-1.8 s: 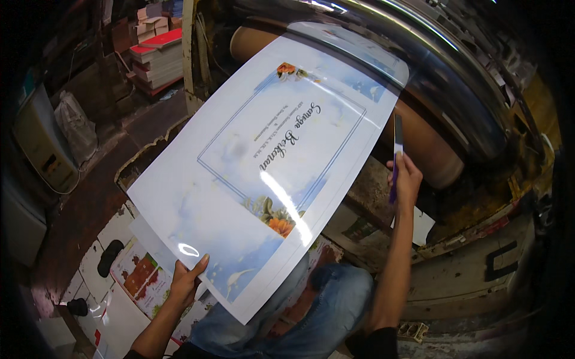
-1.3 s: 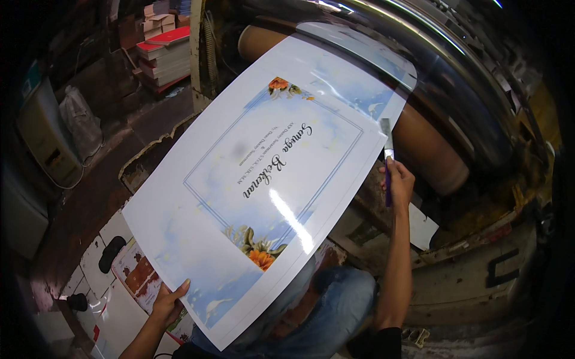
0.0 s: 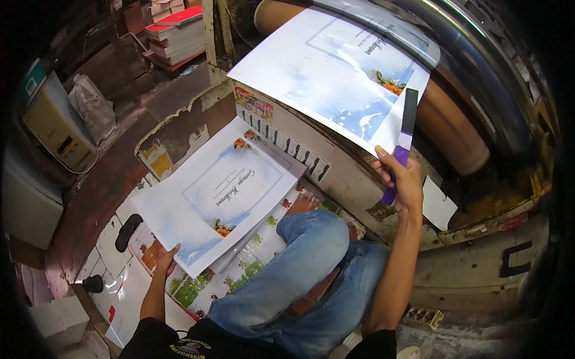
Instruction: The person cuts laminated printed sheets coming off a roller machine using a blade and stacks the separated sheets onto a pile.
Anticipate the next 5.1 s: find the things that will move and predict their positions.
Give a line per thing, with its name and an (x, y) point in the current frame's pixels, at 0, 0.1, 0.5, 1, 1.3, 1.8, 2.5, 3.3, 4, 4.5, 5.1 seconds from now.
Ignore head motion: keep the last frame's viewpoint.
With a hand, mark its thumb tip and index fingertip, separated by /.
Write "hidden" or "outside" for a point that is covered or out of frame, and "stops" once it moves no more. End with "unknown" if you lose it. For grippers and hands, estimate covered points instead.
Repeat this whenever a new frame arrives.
purple-handled knife: (403, 144) (405, 147) (376, 173) (333, 213) (361, 143) (387, 251) (362, 329) (378, 161) (363, 168) (346, 168) (348, 230)
laminated floral printed sheet: (337, 67) (336, 70) (333, 83) (316, 103) (265, 102) (238, 111) (209, 128) (230, 185) (211, 220) (200, 222) (217, 206)
laminated floral printed sheet: hidden hidden hidden hidden hidden hidden hidden (330, 62) (333, 78) (343, 90) (328, 97)
left hand: (181, 247)/(176, 239) (186, 240)/(183, 235) (193, 241)/(176, 240) (226, 181)/(247, 167) (204, 152)/(203, 142) (162, 173)/(167, 167) (134, 207)/(141, 205) (153, 276)/(155, 265) (151, 298)/(148, 286) (140, 280)/(138, 272) (189, 237)/(184, 235)
right hand: (382, 150)/(380, 161) (379, 155)/(378, 167) (352, 184)/(346, 193) (303, 230)/(299, 228) (353, 157)/(332, 169) (384, 257)/(389, 242) (364, 332)/(375, 315) (382, 156)/(376, 156) (369, 164)/(361, 146) (362, 180)/(354, 160) (351, 229)/(343, 203)

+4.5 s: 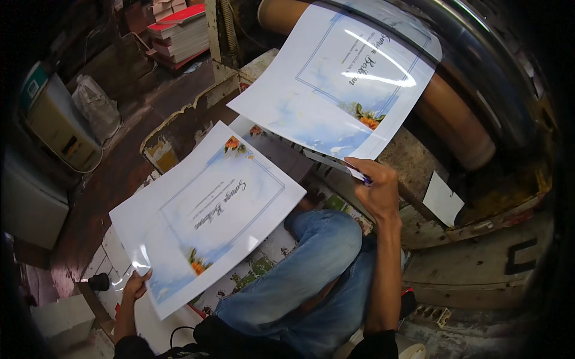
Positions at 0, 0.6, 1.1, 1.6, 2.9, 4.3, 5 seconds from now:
purple-handled knife: (341, 166) (338, 234) (292, 280) (425, 122) (408, 120) (319, 254) (404, 170)
laminated floral printed sheet: (205, 215) (220, 199) (180, 204) (180, 204) hidden hidden hidden
laminated floral printed sheet: (337, 85) (315, 98) (295, 125) (293, 138) (230, 198) (180, 217) (180, 217)
laminated floral printed sheet: hidden hidden hidden (376, 38) (358, 51) (289, 87) (220, 190)
left hand: (149, 273)/(147, 265) (194, 229)/(190, 227) (241, 211)/(237, 208) (234, 237)/(231, 235) (175, 270)/(174, 267) (230, 223)/(236, 204) (207, 248)/(204, 247)
right hand: (358, 178)/(349, 158) (342, 232)/(332, 206) (298, 281)/(282, 257) (427, 110)/(422, 112) (392, 117)/(390, 114) (297, 265)/(302, 249) (410, 162)/(404, 158)

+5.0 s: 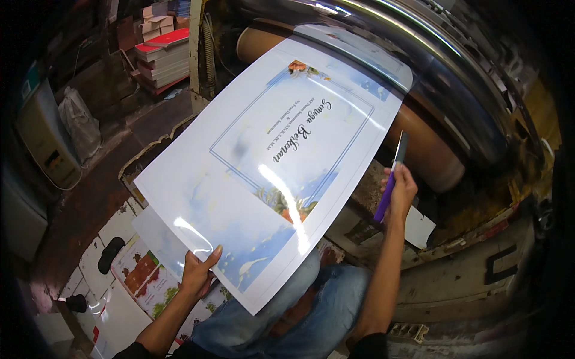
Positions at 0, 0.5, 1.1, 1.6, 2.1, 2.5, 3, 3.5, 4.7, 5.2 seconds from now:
purple-handled knife: (394, 172) (391, 151) (401, 123) (412, 126) (399, 162) (388, 173) (387, 201) (424, 147) (425, 119) (360, 168)
laminated floral printed sheet: (270, 166) (266, 175) (268, 189) (217, 190) (234, 193) (227, 183) (227, 183) (227, 183) hidden hidden
laminated floral printed sheet: (364, 74) (364, 74) (342, 71) (359, 39) (375, 52) (416, 23) hidden (424, 42) (388, 56) (215, 212)
laminated floral printed sheet: hidden hidden hidden hidden hidden hidden hidden hidden (362, 50) (309, 104)
left hand: (220, 246)/(216, 247) (207, 275)/(201, 265) (190, 295)/(186, 285) (159, 273)/(152, 264) (183, 255)/(176, 250) (214, 289)/(183, 260) (264, 210)/(264, 199) (262, 197)/(253, 188) (227, 233)/(224, 227) (167, 283)/(167, 274)
right hand: (398, 165)/(393, 163) (393, 143)/(389, 145) (398, 124)/(392, 110) (391, 121)/(391, 121) (377, 156)/(376, 151) (371, 179)/(367, 174) (374, 214)/(370, 205) (419, 155)/(409, 147) (412, 105)/(409, 110) (338, 164)/(344, 168)

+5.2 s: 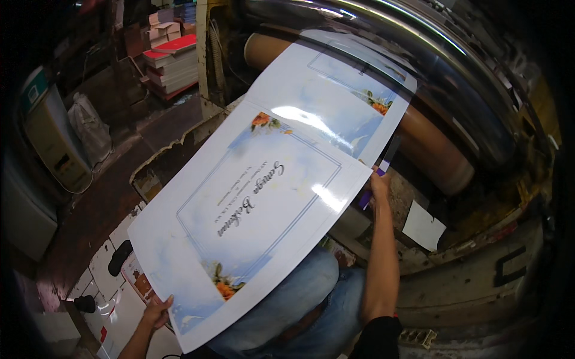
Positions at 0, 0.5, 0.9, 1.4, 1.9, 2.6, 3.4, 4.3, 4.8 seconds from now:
purple-handled knife: (383, 167) (361, 185) (357, 192) (340, 190) (338, 228) (391, 344) (425, 183) (393, 146) (389, 136)
laminated floral printed sheet: (243, 215) (194, 241) (208, 218) (240, 203) (240, 203) (240, 203) hidden hidden hidden
laminated floral printed sheet: (328, 99) (307, 118) (300, 119) (312, 122) (313, 133) (262, 156) (262, 185) (248, 215) (214, 235)
left hand: (172, 298)/(172, 288) (162, 289)/(160, 282) (181, 265)/(172, 263) (211, 282)/(183, 257) (247, 175)/(255, 171) (204, 220)/(208, 216) (202, 268)/(202, 261) (189, 303)/(189, 293) (164, 298)/(160, 291)
right hand: (360, 162)/(366, 167) (339, 182)/(340, 183) (334, 194)/(333, 198) (314, 203)/(312, 207) (331, 242)/(331, 250) (390, 349)/(396, 339) (428, 180)/(421, 180) (398, 147)/(393, 137) (388, 137)/(386, 133)

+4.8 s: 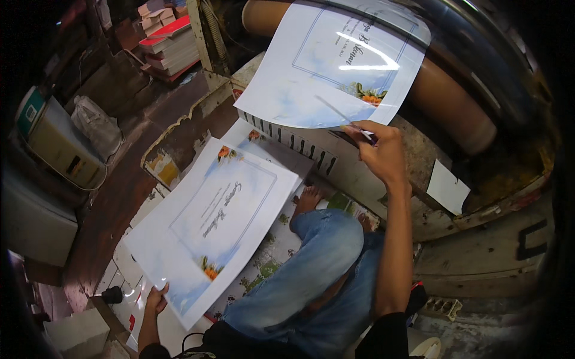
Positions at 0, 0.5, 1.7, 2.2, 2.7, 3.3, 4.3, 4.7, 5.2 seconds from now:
purple-handled knife: (355, 127) (342, 148) (402, 108) (403, 110) (400, 99) (346, 123) (367, 185) (423, 173) (470, 81)
laminated floral printed sheet: (211, 224) (227, 201) (184, 219) hidden hidden hidden hidden hidden hidden
laminated floral printed sheet: (332, 70) (312, 82) (292, 135) (281, 148) (267, 169) (210, 211) (213, 189) stops
laminated floral printed sheet: hidden hidden (372, 31) (372, 31) (352, 36) (286, 53) (408, 35) hidden outside
left hand: (168, 286)/(166, 279) (193, 238)/(185, 235) (238, 228)/(228, 215) (222, 252)/(211, 236) (216, 270)/(207, 257) (178, 269)/(175, 263) (249, 260)/(221, 233) (329, 138)/(313, 137) (360, 102)/(336, 106)
right hand: (353, 130)/(353, 124) (346, 159)/(339, 148) (402, 102)/(393, 102) (405, 101)/(401, 102) (412, 110)/(401, 92) (361, 131)/(351, 116) (369, 190)/(365, 180) (425, 191)/(415, 180) (474, 71)/(467, 72)

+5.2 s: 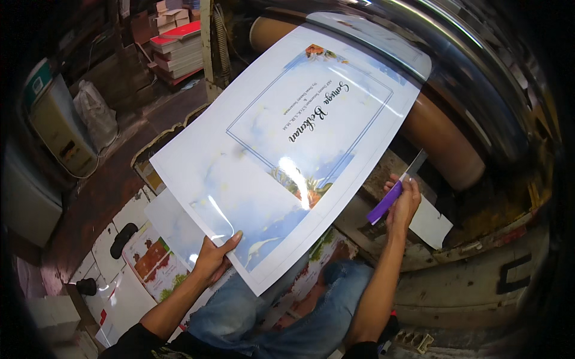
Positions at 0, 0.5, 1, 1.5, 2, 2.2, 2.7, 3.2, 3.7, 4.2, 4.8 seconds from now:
purple-handled knife: (400, 184) (423, 105) (429, 86) (415, 103) (255, 251) (232, 264) (223, 281) (195, 294) (188, 307) (280, 256) (283, 228)
laminated floral printed sheet: (283, 148) (340, 69) (388, 37) (335, 78) (159, 279) (147, 287) (153, 274) (129, 283) (129, 283) (129, 283) hidden
laminated floral printed sheet: hidden (376, 49) (376, 49) (376, 49) (277, 139) (272, 146) (260, 166) (239, 184) (224, 198) (219, 208) (206, 221)
left hand: (239, 233)/(233, 224) (255, 208)/(243, 198) (282, 177)/(264, 173) (219, 234)/(212, 225) (146, 315)/(144, 308) (133, 311)/(133, 306) (158, 283)/(157, 281) (178, 301)/(156, 281) (167, 281)/(170, 276) (164, 289)/(164, 285) (156, 299)/(158, 295)
right hand: (408, 174)/(401, 172) (424, 95)/(419, 97) (430, 78)/(426, 81) (408, 102)/(409, 102) (266, 261)/(250, 248) (242, 270)/(231, 261) (224, 283)/(221, 276) (192, 298)/(196, 293) (185, 313)/(185, 308) (277, 260)/(289, 246) (277, 226)/(279, 226)

